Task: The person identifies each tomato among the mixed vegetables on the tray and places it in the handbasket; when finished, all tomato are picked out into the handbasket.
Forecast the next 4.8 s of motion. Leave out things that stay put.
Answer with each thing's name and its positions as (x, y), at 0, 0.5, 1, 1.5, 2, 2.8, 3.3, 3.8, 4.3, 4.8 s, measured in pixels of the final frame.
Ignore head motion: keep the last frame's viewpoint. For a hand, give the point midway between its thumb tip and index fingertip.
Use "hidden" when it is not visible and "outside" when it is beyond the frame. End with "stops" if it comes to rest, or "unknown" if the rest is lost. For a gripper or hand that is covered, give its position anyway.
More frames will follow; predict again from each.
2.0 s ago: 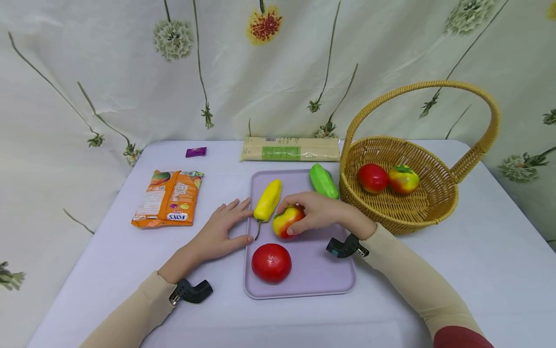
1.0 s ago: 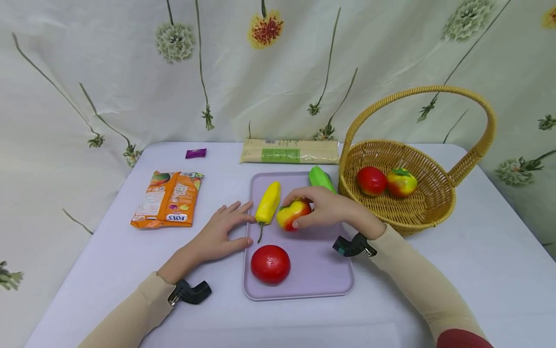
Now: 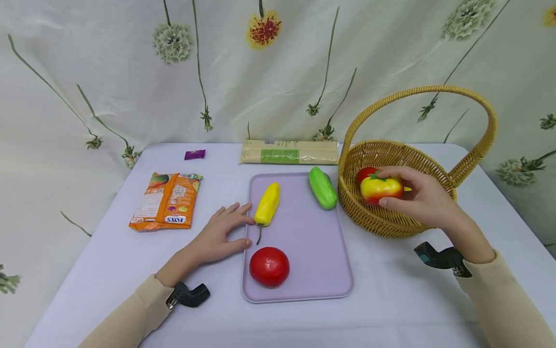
small yellow-red tomato: (381, 189) (376, 194) (371, 199) stops
right hand: (365, 190) (361, 194) (356, 200) (359, 192) (357, 200) (359, 201) (358, 199) (357, 195) (348, 194) (290, 222)

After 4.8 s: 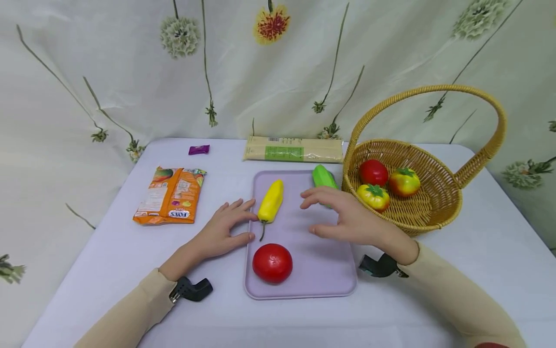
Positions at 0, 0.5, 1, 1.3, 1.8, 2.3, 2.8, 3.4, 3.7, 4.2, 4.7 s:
large red-yellow tomato: (273, 263) (273, 263) (273, 263) (273, 262) (284, 247) (283, 256) (280, 262) stops
right hand: (295, 220) (264, 246) (259, 257) (260, 256) (269, 250) (260, 259) (263, 262) (267, 267) stops

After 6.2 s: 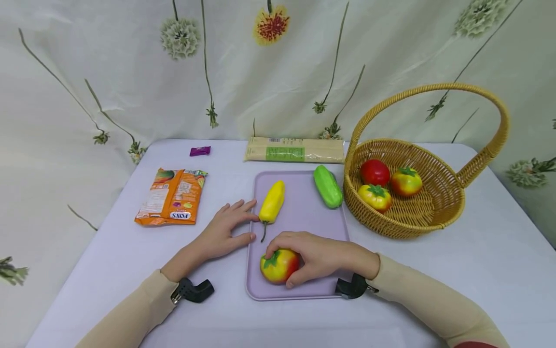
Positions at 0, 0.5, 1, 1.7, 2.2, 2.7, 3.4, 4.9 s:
large red-yellow tomato: (280, 265) (281, 264) (315, 214) (402, 181) (410, 182) (409, 190) (404, 199) (400, 202)
right hand: (266, 271) (267, 268) (302, 220) (384, 181) (390, 182) (392, 191) (388, 203) (385, 207)

